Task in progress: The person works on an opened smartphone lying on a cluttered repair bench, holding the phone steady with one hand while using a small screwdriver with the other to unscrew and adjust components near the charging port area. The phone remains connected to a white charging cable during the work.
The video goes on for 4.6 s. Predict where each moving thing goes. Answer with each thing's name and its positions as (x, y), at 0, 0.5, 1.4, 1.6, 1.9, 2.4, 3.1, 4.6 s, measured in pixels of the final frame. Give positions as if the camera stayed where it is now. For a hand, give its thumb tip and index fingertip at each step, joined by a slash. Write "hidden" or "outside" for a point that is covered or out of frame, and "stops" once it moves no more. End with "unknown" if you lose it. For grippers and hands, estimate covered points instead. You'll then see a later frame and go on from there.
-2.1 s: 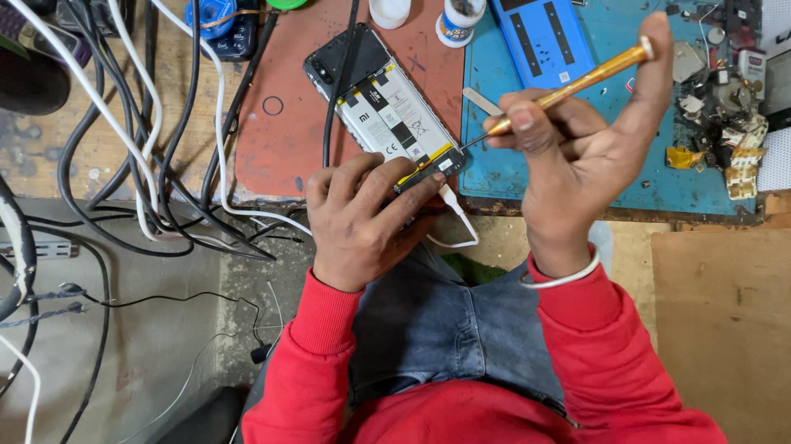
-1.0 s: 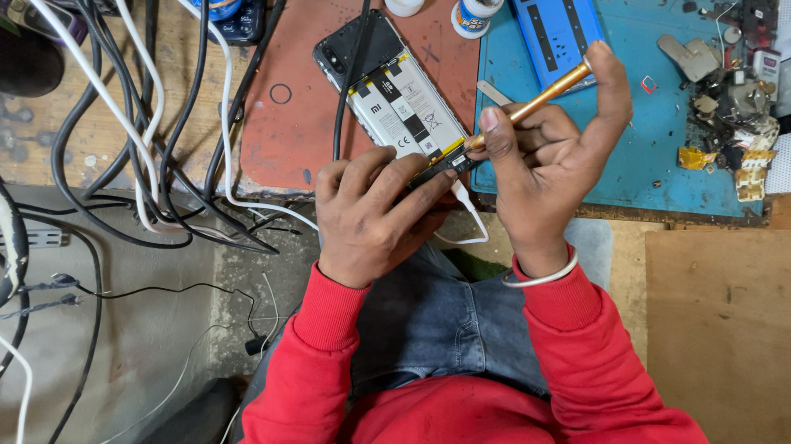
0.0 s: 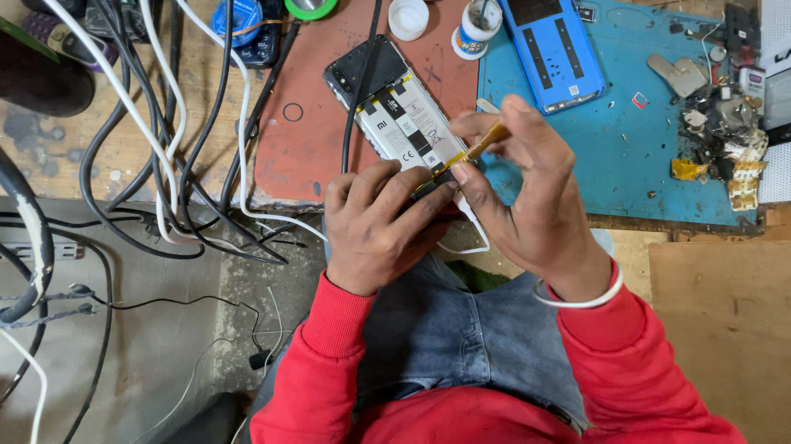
gold precision screwdriver: (487, 139) (486, 142) (477, 145) (471, 147) (588, 100) (642, 55) (629, 67) (512, 138)
left hand: (449, 218)/(449, 182) (448, 216)/(452, 180) (444, 215)/(448, 181) (444, 217)/(446, 184) (439, 219)/(452, 181) (439, 219)/(451, 183) (442, 221)/(452, 180) (443, 216)/(437, 201)
right hand: (463, 167)/(509, 112) (469, 172)/(526, 109) (457, 164)/(503, 95) (462, 176)/(500, 107) (547, 128)/(667, 81) (606, 74)/(712, 39) (599, 88)/(721, 34) (479, 157)/(566, 106)

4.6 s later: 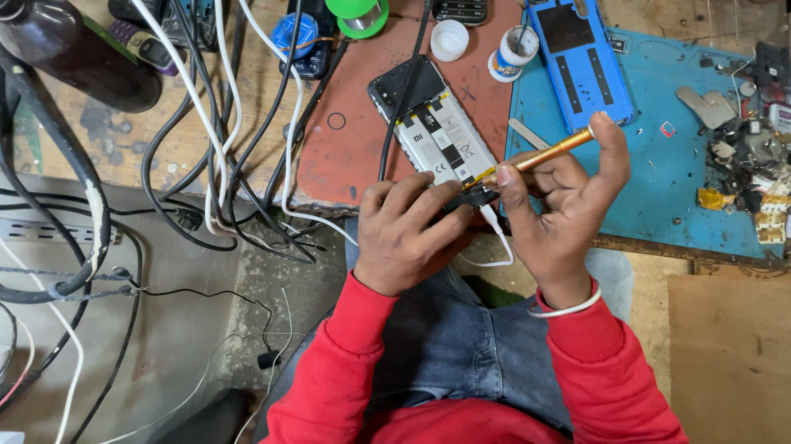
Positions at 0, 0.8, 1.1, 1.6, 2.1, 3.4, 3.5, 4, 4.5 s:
gold precision screwdriver: (540, 158) (542, 162) (541, 161) (541, 161) (550, 160) (551, 165) (552, 164) (551, 166) (530, 172)
left hand: (467, 228)/(463, 213) (470, 224)/(466, 207) (469, 226)/(467, 209) (471, 223)/(467, 210) (482, 243)/(464, 209) (468, 205)/(457, 194) (468, 204)/(457, 193) (479, 219)/(450, 203) (479, 219)/(444, 215)
right hand: (506, 174)/(596, 130) (509, 172)/(600, 130) (509, 172)/(598, 133) (509, 172)/(598, 136) (516, 169)/(613, 128) (516, 176)/(617, 132) (514, 178)/(617, 134) (518, 180)/(633, 141) (497, 187)/(586, 146)

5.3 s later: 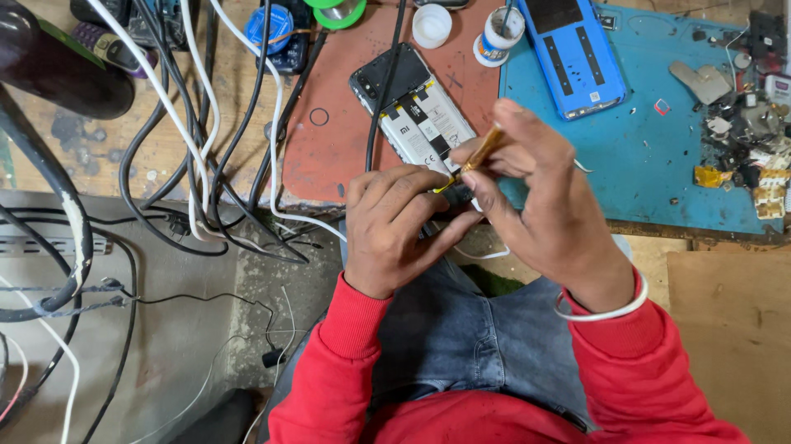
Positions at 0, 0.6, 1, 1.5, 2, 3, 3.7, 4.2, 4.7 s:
gold precision screwdriver: (481, 152) (489, 154) (477, 162) (562, 127) (669, 61) (616, 119) (580, 137) stops
left hand: (469, 214)/(445, 200) (469, 214)/(443, 205) (464, 213)/(449, 193) (459, 229)/(447, 197) stops
right hand: (461, 184)/(506, 118) (470, 176)/(528, 111) (465, 190)/(505, 140) (526, 149)/(633, 100) (634, 92)/(741, 52) (587, 133)/(697, 89) (548, 139)/(651, 102) (551, 142)/(647, 106) (555, 142)/(654, 110)

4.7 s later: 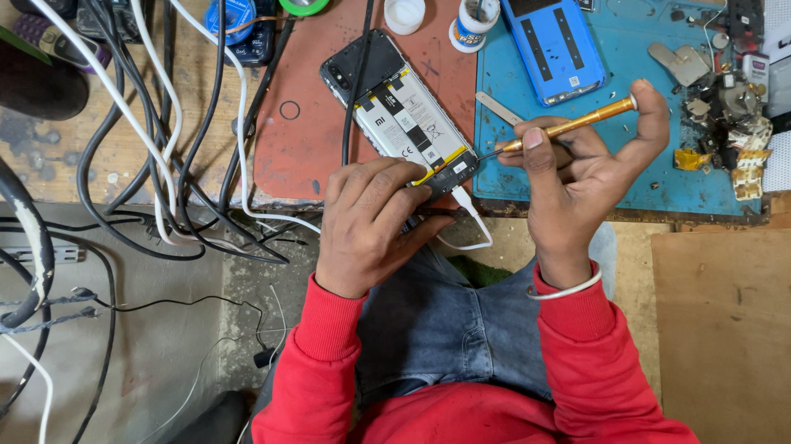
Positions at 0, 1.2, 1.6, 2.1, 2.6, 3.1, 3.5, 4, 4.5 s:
gold precision screwdriver: (562, 128) (535, 123) (515, 131) (504, 140) (505, 124) (511, 123) (695, 22) (634, 35) (666, 29)
right hand: (535, 129)/(633, 93) (494, 145)/(580, 80) (488, 151)/(552, 90) (489, 160)/(546, 100) (481, 152)/(537, 84) (479, 163)/(550, 75) (627, 62)/(766, 19) (606, 57)/(708, 12) (622, 66)/(757, 10)

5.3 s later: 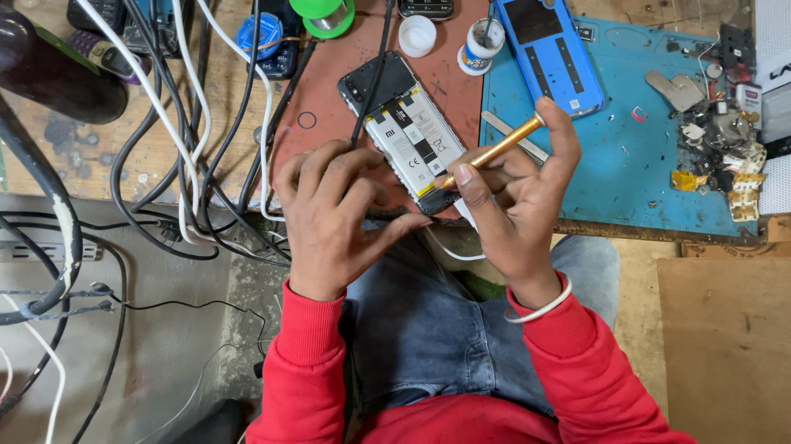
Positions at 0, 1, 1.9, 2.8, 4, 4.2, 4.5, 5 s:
gold precision screwdriver: (492, 153) (469, 171) (431, 182) (439, 174) (598, 89) (647, 32) (623, 33) (618, 37)
right hand: (466, 171)/(545, 111) (446, 189)/(511, 136) (416, 198)/(440, 150) (423, 204)/(461, 139) (553, 111)/(675, 63) (622, 54)/(731, 7) (603, 55)/(692, 12) (595, 54)/(680, 11)

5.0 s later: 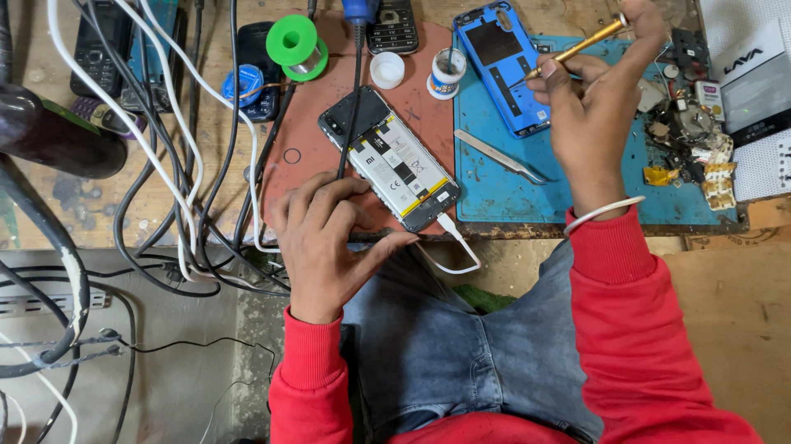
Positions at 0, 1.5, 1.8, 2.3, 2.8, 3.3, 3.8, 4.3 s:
gold precision screwdriver: (572, 52) (462, 179) (461, 180) (478, 176) (467, 186) (424, 213) (424, 202) (422, 202)
right hand: (555, 68)/(624, 24) (447, 204)/(498, 137) (447, 207)/(495, 140) (459, 197)/(521, 136) (450, 213)/(506, 155) (415, 226)/(432, 191) (412, 223)/(438, 176) (417, 226)/(439, 170)

